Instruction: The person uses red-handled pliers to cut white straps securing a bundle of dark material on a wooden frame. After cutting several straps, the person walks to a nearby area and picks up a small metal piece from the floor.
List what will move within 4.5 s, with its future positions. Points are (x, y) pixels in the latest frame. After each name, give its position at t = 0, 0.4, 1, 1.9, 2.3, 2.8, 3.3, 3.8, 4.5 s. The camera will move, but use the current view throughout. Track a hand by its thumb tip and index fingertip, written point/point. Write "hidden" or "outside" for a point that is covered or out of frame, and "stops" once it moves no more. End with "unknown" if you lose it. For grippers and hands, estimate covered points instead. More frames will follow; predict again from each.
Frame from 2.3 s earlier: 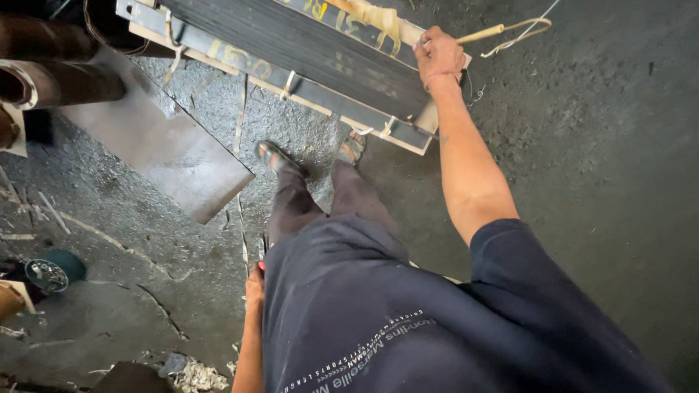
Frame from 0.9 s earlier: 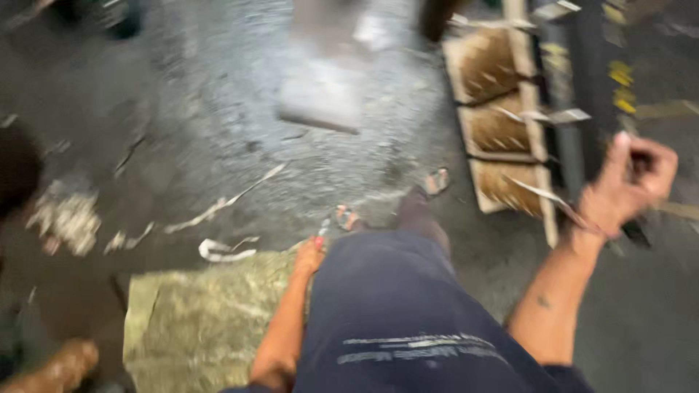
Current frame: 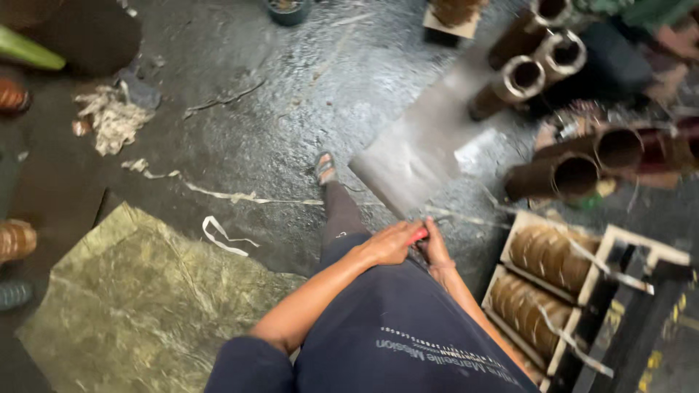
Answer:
red-handled pliers: (418, 233) (410, 193) (424, 189) (424, 215) (417, 246) (418, 236) (393, 272) (391, 293) (359, 175)
left hand: (409, 243)/(427, 226) (388, 203)/(397, 189) (311, 92)/(291, 41) (310, 159)/(307, 154) (328, 172)/(323, 167) (315, 176)/(310, 171) (313, 182)/(311, 175) (317, 180)/(315, 169) (240, 152)/(241, 152)
right hand: (426, 210)/(408, 217) (441, 168)/(424, 173) (409, 165)/(417, 174) (403, 209)/(413, 216) (401, 244)/(411, 250) (402, 232)/(404, 250) (392, 244)/(403, 255) (386, 262)/(387, 268) (343, 158)/(359, 163)

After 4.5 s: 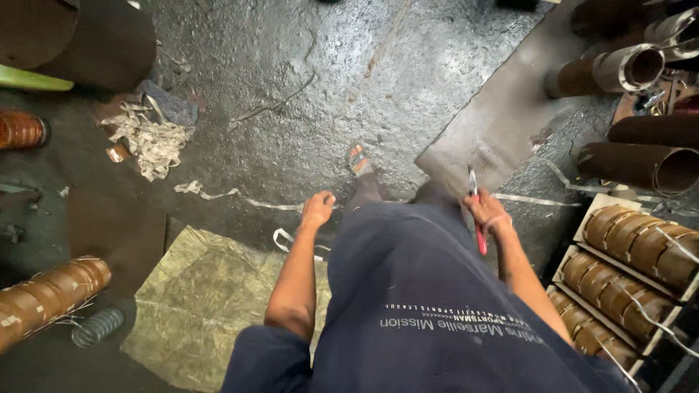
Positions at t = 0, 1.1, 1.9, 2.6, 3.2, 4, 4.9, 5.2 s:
red-handled pliers: (477, 211) (533, 5) outside outside outside outside outside outside
left hand: (337, 193)/(333, 189) (367, 26)/(363, 34) outside outside outside outside outside outside
right hand: (460, 195)/(470, 193) outside/(522, 3) outside outside outside outside outside outside

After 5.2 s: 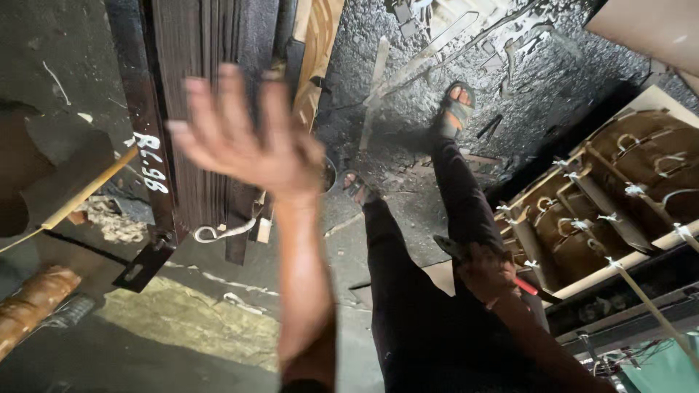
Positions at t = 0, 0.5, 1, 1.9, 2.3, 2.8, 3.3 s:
red-handled pliers: (486, 265) (482, 264) (494, 257) (496, 259) (520, 193) (556, 87) (544, 55)
left hand: (268, 94)/(221, 62) outside outside unknown
right hand: (462, 266)/(470, 256) (464, 263)/(469, 252) (473, 254)/(481, 247) (475, 258)/(483, 248) (507, 191)/(520, 180) (581, 63)/(585, 59) (550, 43)/(548, 40)

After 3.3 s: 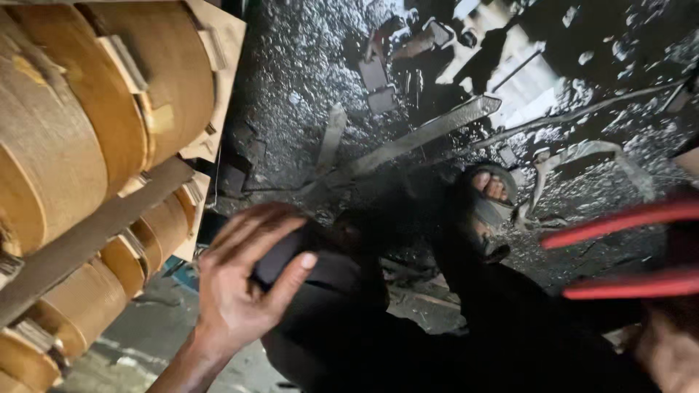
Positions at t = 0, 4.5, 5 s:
red-handled pliers: (639, 249) (443, 135) (449, 126)
right hand: (660, 231)/(655, 221) (414, 173)/(418, 146) (417, 166)/(420, 141)

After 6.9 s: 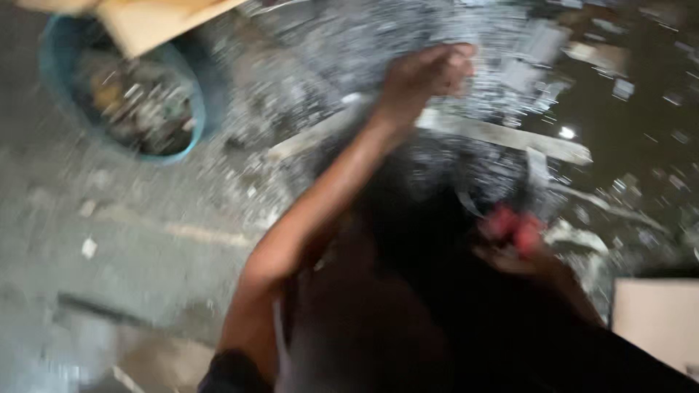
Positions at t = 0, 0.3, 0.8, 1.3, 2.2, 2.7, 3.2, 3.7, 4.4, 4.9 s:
red-handled pliers: (513, 227) (619, 221) (629, 221) (652, 195) (595, 205) (608, 163) (625, 112) (645, 50) (517, 84) (450, 126)
blue tub of nuts and washers: (131, 93) (131, 93) (131, 93) (131, 93) (131, 93) (131, 93) (131, 93) (131, 93) (197, 128) (224, 240)
thin metal wire piece: hidden hidden (276, 33) (295, 14) hidden hidden hidden hidden hidden hidden
left hand: (451, 45)/(462, 35) (299, 24)/(301, 28) (279, 46)/(290, 50) (299, 34)/(302, 36) (435, 124)/(449, 109) (432, 154)/(438, 147) (427, 120)/(428, 107) (126, 106)/(114, 122) (203, 172)/(213, 184) (205, 219)/(206, 230)
right hand: (482, 235)/(491, 215) (575, 233)/(595, 213) (566, 231)/(585, 221) (598, 198)/(626, 191) (573, 193)/(591, 187) outside unknown

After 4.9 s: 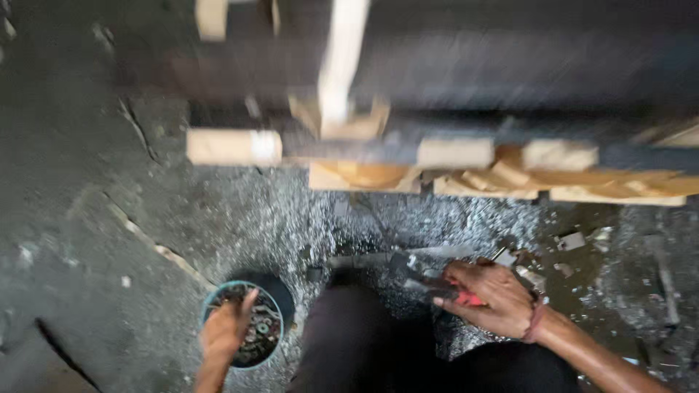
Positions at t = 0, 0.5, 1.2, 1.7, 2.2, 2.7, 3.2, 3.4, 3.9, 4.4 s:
red-handled pliers: (459, 294) outside (277, 342) (184, 203) hidden hidden hidden hidden (223, 129) (3, 310)
transformer core and coil assembly marked RC-98: (470, 98) (470, 98) (470, 98) (512, 141) (523, 189) (496, 235) (470, 52) outside outside outside
left hand: (248, 298)/(239, 308) (254, 330)/(246, 326) (165, 85)/(192, 129) outside/(296, 21) outside/(303, 71) (233, 14)/(247, 81) outside outside outside outside
right hand: (443, 303)/(450, 282) outside (313, 253)/(308, 296) (325, 176)/(289, 189) (308, 227)/(280, 205) (244, 221)/(239, 182) outside outside (273, 162)/(251, 135) (67, 297)/(47, 288)

